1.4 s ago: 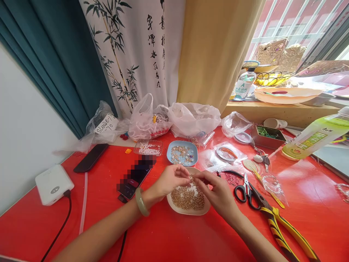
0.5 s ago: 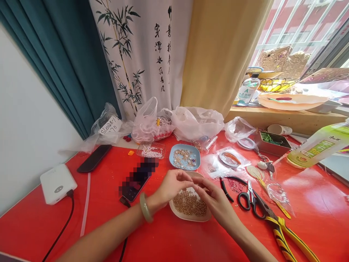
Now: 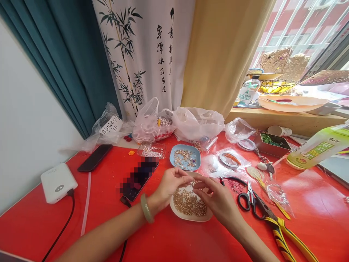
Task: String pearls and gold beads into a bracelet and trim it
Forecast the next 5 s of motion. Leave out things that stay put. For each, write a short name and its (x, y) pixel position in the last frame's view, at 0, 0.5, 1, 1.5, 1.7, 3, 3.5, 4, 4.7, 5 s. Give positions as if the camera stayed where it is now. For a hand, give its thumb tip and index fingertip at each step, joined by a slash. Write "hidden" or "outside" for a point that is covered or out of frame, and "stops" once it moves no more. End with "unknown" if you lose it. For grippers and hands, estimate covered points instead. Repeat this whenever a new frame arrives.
left hand: (194, 178)/(188, 178) (194, 183)/(193, 185) (190, 187)/(190, 182) (189, 188)/(191, 184) (190, 188)/(191, 185) unknown
right hand: (197, 189)/(193, 181) (198, 185)/(192, 183) (198, 187)/(191, 182) (196, 190)/(190, 192) (197, 191)/(191, 193) (198, 188)/(194, 191) (198, 188)/(194, 190) (198, 187)/(194, 191) (199, 190)/(195, 195) (196, 189)/(196, 196)

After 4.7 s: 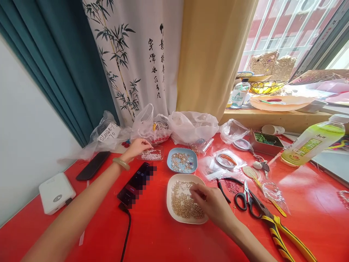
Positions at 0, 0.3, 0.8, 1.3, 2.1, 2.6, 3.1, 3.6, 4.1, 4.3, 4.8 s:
thin beaded bracelet string: (190, 190) (191, 193) (188, 192) (188, 192) (189, 191) (189, 188) (189, 186) (196, 196) (193, 194) stops
left hand: (152, 146)/(152, 148) (172, 163)/(170, 164) (184, 179)/(182, 180) (185, 179)/(182, 179) (185, 179)/(183, 180) (186, 180)/(183, 181) (190, 186)/(184, 184) (197, 195)/(197, 195) (197, 201)/(194, 200) (195, 193)/(194, 193) (193, 191)/(190, 192)
right hand: (195, 192)/(191, 197) (192, 191)/(192, 197) (188, 191)/(190, 198) (190, 191)/(191, 197) (190, 192)/(192, 198) (190, 188)/(191, 195) (193, 186)/(192, 188) (196, 189)/(194, 190) (193, 192)/(192, 197) (194, 188)/(189, 187) (226, 184)/(226, 174)

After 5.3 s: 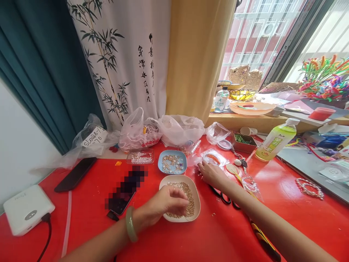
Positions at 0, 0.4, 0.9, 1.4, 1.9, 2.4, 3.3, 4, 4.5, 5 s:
thin beaded bracelet string: (188, 205) (190, 218) (186, 201) (184, 194) stops
small black-handled pliers: (210, 185) (206, 166) (198, 164) stops
small clear zip bag: (200, 163) (197, 150) (196, 154) stops
left hand: (190, 203)/(187, 203) (194, 213)/(190, 213) (186, 198)/(184, 198) (185, 193)/(183, 195) (182, 193)/(182, 196) (180, 192)/(181, 195) (181, 188)/(179, 193) (181, 190)/(180, 191) stops
right hand: (205, 172)/(200, 170) (198, 155)/(199, 151) (210, 155)/(207, 154) (183, 186)/(177, 186) (180, 185)/(179, 192) (184, 185)/(180, 189) (182, 186)/(177, 189) (181, 186)/(178, 190) (182, 186)/(180, 191) (184, 187)/(180, 187)

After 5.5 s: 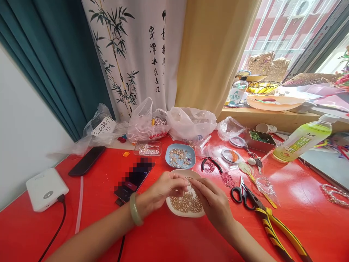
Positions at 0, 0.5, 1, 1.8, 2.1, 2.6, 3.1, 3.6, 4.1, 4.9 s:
left hand: (189, 184)/(189, 186) (192, 184)/(192, 189) (193, 185)/(192, 187) (192, 186)/(191, 187) (189, 187)/(193, 187) (189, 187)/(189, 189) (187, 187)/(190, 188) (186, 188)/(191, 187) (186, 189)/(189, 192) (188, 190)/(190, 197)
right hand: (196, 187)/(189, 181) (201, 189)/(192, 183) (200, 188)/(193, 186) (198, 190)/(192, 188) (199, 188)/(193, 187) (198, 190)/(192, 187) (199, 190)/(191, 186) (197, 189)/(191, 185) (196, 190)/(191, 189) (198, 193)/(194, 192)

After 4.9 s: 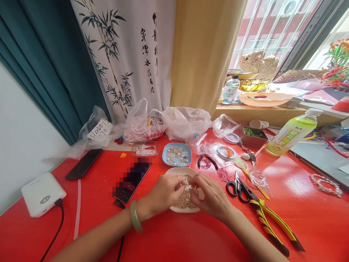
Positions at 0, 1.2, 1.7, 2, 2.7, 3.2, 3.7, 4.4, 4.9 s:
small black-handled pliers: (204, 157) (204, 157) (204, 157) (203, 159) (212, 167) (219, 159) (261, 149) (268, 215) (237, 216)
left hand: (184, 186)/(186, 193) (185, 185)/(185, 189) (184, 186)/(183, 188) (185, 186)/(184, 189) (186, 187)/(185, 191) (186, 185)/(185, 189) (187, 186)/(185, 187) (185, 183)/(183, 186) (187, 186)/(185, 190)
right hand: (194, 188)/(190, 188) (196, 184)/(192, 186) (223, 161)/(221, 160) (200, 161)/(208, 159) (220, 172)/(217, 169) (221, 160)/(214, 162) (272, 141)/(247, 140) (266, 214)/(256, 205) unknown

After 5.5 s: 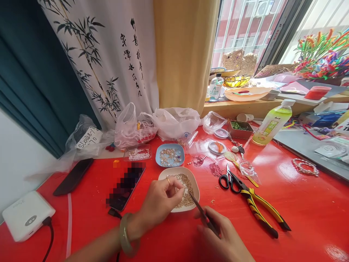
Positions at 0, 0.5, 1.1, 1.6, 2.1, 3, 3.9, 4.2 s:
thin beaded bracelet string: (185, 188) (185, 188) (185, 188) (185, 188) (185, 188) (183, 189) (209, 255) hidden
small black-handled pliers: (202, 212) (202, 212) (201, 212) (201, 211) (201, 211) (217, 192) (220, 204) (220, 204)
left hand: (183, 189)/(182, 195) (183, 191)/(182, 195) (183, 191)/(182, 197) (183, 191)/(182, 197) (183, 191)/(183, 197) (182, 185)/(180, 188) (208, 245)/(206, 250) (215, 251)/(212, 252)
right hand: (198, 225)/(195, 223) (196, 224)/(196, 227) (196, 223)/(195, 225) (196, 223)/(194, 224) (199, 222)/(197, 226) (219, 197)/(222, 186) (204, 193)/(192, 189) (205, 185)/(194, 172)

